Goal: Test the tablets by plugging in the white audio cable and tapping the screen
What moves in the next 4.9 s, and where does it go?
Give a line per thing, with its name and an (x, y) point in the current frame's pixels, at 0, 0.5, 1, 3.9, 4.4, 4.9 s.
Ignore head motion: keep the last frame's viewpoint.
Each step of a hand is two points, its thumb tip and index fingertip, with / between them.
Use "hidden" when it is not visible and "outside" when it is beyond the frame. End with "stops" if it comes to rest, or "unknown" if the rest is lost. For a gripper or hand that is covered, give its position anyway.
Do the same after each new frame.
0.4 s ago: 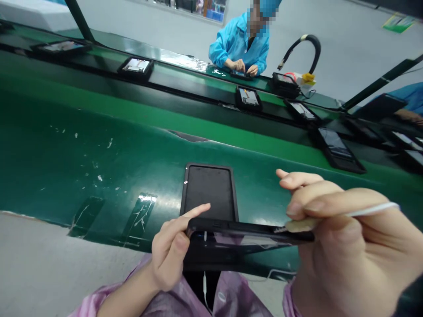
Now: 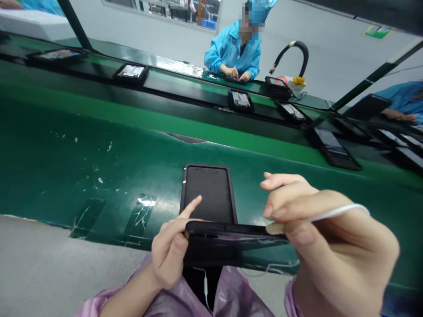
black tablet: (238, 238) (235, 240) (211, 195) (207, 188) stops
white audio cable: (334, 212) (330, 226) (261, 226) hidden hidden (252, 250)
left hand: (179, 236)/(206, 222) (181, 243)/(213, 234) (193, 158)/(201, 162) (203, 197)/(190, 175) (203, 202)/(190, 176) (208, 203)/(191, 176)
right hand: (285, 218)/(274, 223) (274, 233)/(274, 243) (247, 171)/(234, 160) unknown

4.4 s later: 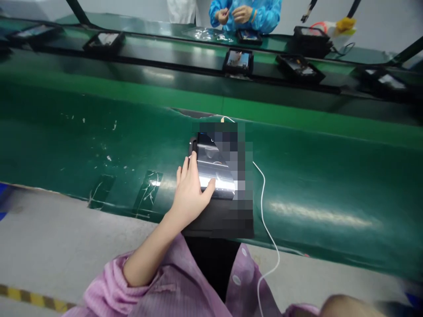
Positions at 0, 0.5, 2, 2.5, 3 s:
white audio cable: hidden (266, 229) (274, 240) (274, 204) (253, 184)

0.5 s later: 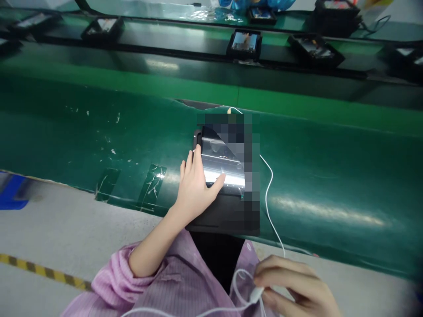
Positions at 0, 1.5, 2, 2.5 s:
white audio cable: (274, 229) (280, 238) (282, 201) (260, 180)
right hand: (267, 293)/(256, 290) (313, 314)/(298, 276) (247, 108)/(245, 113) (233, 105)/(236, 113)

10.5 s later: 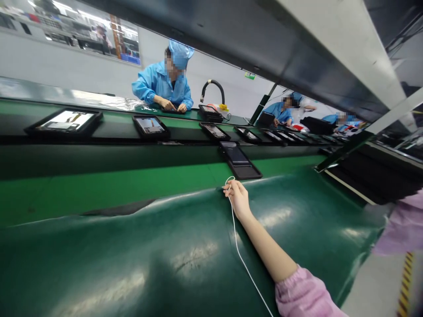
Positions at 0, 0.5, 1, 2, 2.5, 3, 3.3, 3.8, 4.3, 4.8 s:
white audio cable: (237, 247) (240, 252) (254, 281) outside outside outside outside outside outside outside
right hand: (231, 180)/(228, 184) (231, 177)/(227, 183) (234, 182)/(233, 185) (188, 240)/(195, 232) (181, 232)/(188, 233) unknown

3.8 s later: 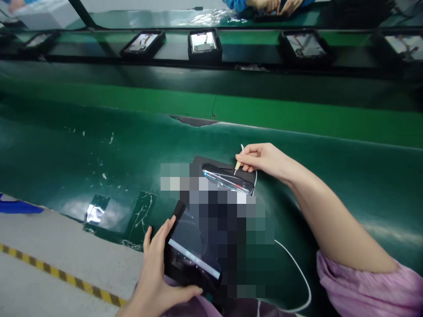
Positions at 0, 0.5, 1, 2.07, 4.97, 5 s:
black tablet: (211, 227) (213, 226) (212, 228) (199, 223) (206, 221) (206, 221)
left hand: (196, 275)/(165, 223) (195, 277)/(168, 224) (196, 281)/(166, 224) (186, 249)/(168, 206) (198, 248)/(174, 209) (198, 248)/(174, 209)
right hand: (229, 161)/(241, 164) (230, 164)/(246, 169) (230, 165)/(246, 169) outside unknown

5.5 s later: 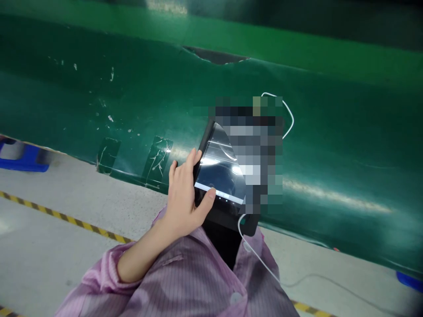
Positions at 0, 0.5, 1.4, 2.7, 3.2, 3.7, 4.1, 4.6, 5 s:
white audio cable: hidden (245, 255) (284, 136) (283, 139) (283, 132) (284, 128) (284, 124) (282, 129) (274, 193)
left hand: (214, 188)/(197, 149) (214, 186)/(198, 150) (233, 213)/(206, 149) (230, 209)/(207, 152) (227, 205)/(204, 151) (227, 205)/(204, 151) (231, 210)/(205, 153) (225, 202)/(200, 168) (226, 201)/(189, 171)

